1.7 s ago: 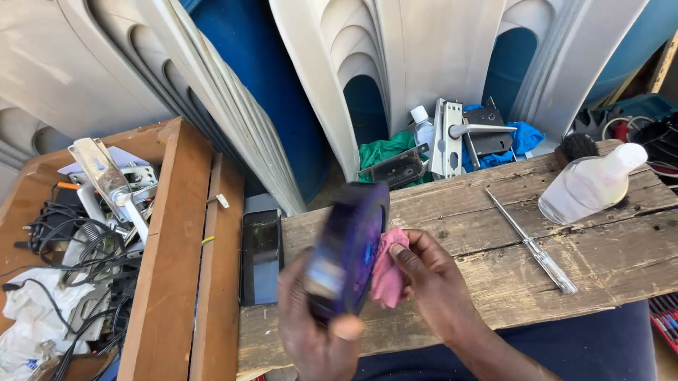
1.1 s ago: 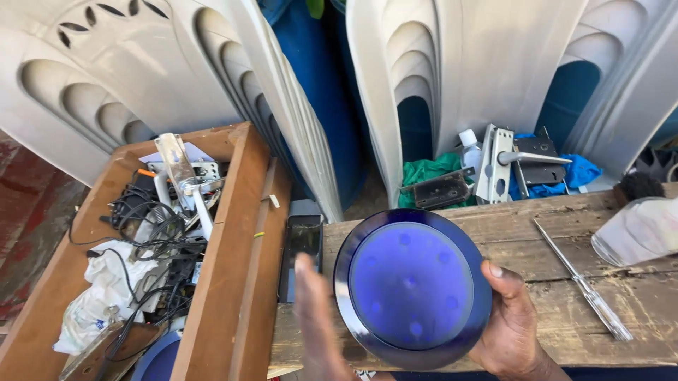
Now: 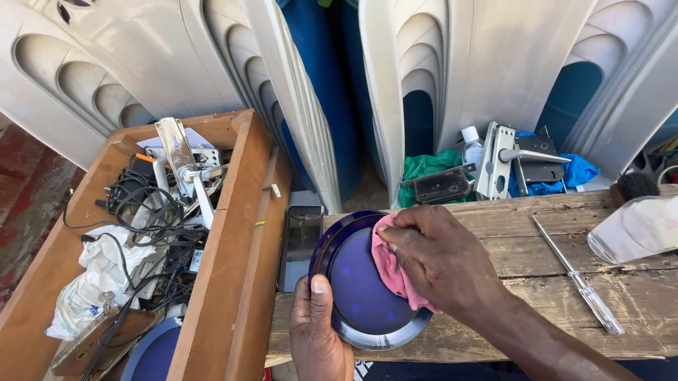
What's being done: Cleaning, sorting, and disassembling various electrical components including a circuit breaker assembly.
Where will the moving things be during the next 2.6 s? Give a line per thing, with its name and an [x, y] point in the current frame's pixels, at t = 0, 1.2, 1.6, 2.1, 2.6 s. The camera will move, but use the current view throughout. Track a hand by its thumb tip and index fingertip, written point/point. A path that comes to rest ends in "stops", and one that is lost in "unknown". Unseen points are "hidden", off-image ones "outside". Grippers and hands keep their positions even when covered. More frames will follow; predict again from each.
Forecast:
round blue disc-shaped device: [369, 282] [93, 334] [126, 376] [204, 371] [202, 368]
pink cloth: [394, 265] hidden [267, 302] [193, 309] [231, 303]
left hand: [317, 280]/[329, 269] outside outside/[41, 338] [110, 332]/[126, 346] [90, 368]/[122, 341]

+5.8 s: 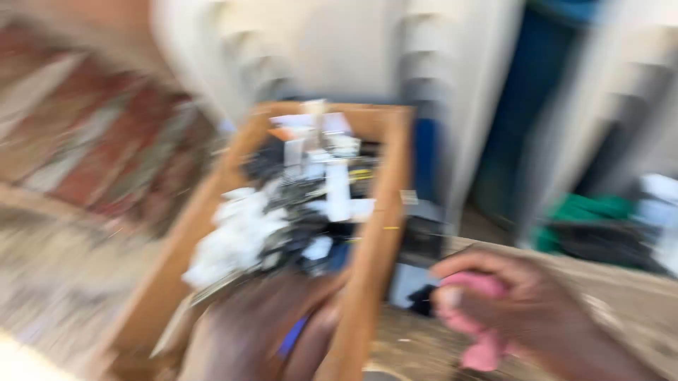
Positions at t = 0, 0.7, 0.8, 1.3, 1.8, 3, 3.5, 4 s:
pink cloth: [477, 312] [319, 179] [325, 176] [327, 177] [328, 178] [333, 184] [408, 297] hidden
black power adapter with wrapped cord: [256, 158] [256, 158] [256, 158] [256, 158] [266, 150] [238, 170] [296, 208] hidden
right hand: [445, 295]/[430, 276] [304, 153]/[296, 143] [313, 144]/[308, 133] [320, 146]/[311, 135] [319, 149]/[309, 138] [324, 154]/[312, 134] [383, 299]/[349, 245] unknown

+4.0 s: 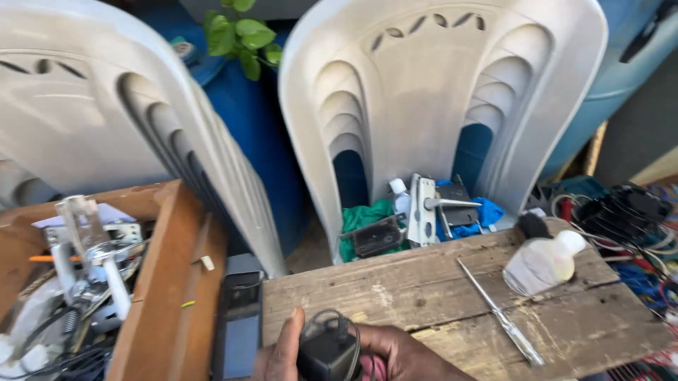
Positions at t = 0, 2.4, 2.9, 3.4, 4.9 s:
black power adapter with white label: [123, 356] [123, 356] [123, 356] [123, 356] outside

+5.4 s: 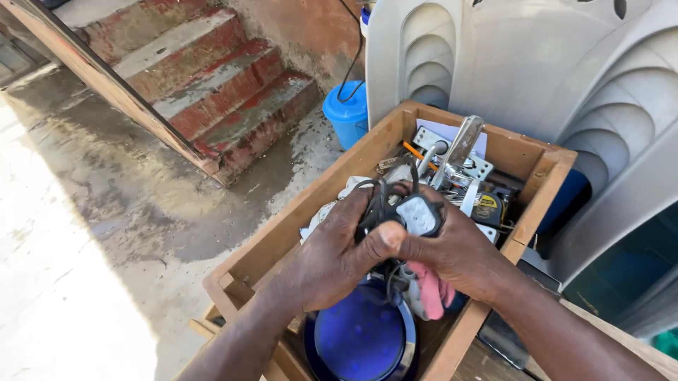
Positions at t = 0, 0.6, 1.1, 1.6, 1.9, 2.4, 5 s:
pink cloth: [429, 288] [463, 273] [472, 278] [466, 275] [483, 282] [535, 277] hidden
black power adapter with white label: [408, 215] [468, 202] [481, 206] [477, 206] [494, 196] [526, 188] hidden
rusty brown mortise lock: [327, 269] [333, 269] [339, 267] [321, 201] [367, 166] [342, 194] hidden
left hand: [388, 225]/[382, 192] [358, 276]/[342, 252] [329, 262]/[345, 249] [314, 212]/[322, 182] [349, 176]/[355, 126] [330, 198]/[325, 145] [415, 294]/[426, 243]
right hand: [392, 243]/[392, 195] [465, 200]/[445, 178] [473, 205]/[464, 192] [466, 209]/[461, 196] [510, 214]/[466, 169] [519, 191]/[513, 190] unknown

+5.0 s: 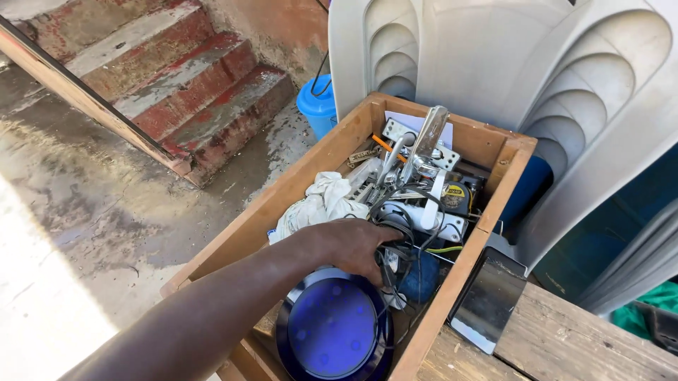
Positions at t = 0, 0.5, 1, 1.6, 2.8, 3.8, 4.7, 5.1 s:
pink cloth: hidden hidden [607, 344] [425, 294] [442, 249] [425, 283] stops
black power adapter with loose tangled cables: [390, 231] [352, 190] [299, 117] [298, 106] [333, 155] [324, 145] [325, 143] [328, 141]
left hand: [390, 285]/[400, 233] [358, 226]/[355, 181] [313, 126]/[336, 128] [317, 106]/[332, 108] [353, 150]/[355, 165] [351, 137]/[352, 143] [355, 148]/[352, 155] [349, 147]/[353, 147]

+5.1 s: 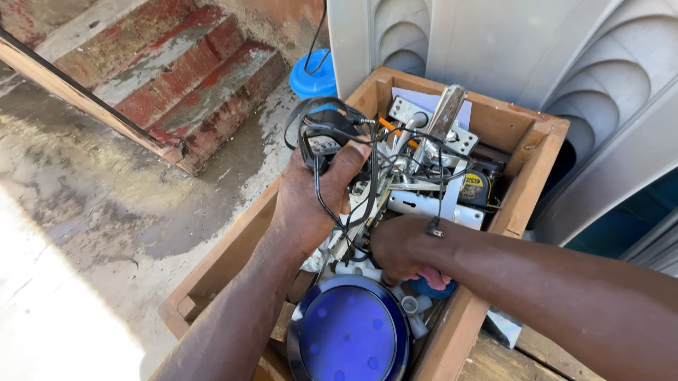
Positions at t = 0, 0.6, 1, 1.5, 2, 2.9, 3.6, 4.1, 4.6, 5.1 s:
pink cloth: [432, 277] [443, 280] [433, 284] [414, 286] [408, 285] [436, 256] [478, 296] [461, 376] outside hidden
black power adapter with loose tangled cables: [331, 135] [327, 138] [330, 141] [335, 142] [339, 141] [344, 149] [206, 81] hidden hidden hidden
left hand: [356, 143]/[359, 140] [359, 147]/[358, 147] [367, 145]/[363, 149] [371, 147]/[362, 152] [374, 144]/[362, 146] [380, 157]/[366, 158] [256, 80]/[262, 70] unknown
right hand: [396, 314]/[399, 315] [404, 270]/[414, 262] [394, 287]/[407, 277] [368, 282]/[389, 280] [375, 276]/[385, 276] [385, 239]/[404, 262] [450, 288]/[425, 265] [378, 299]/[365, 225] outside unknown

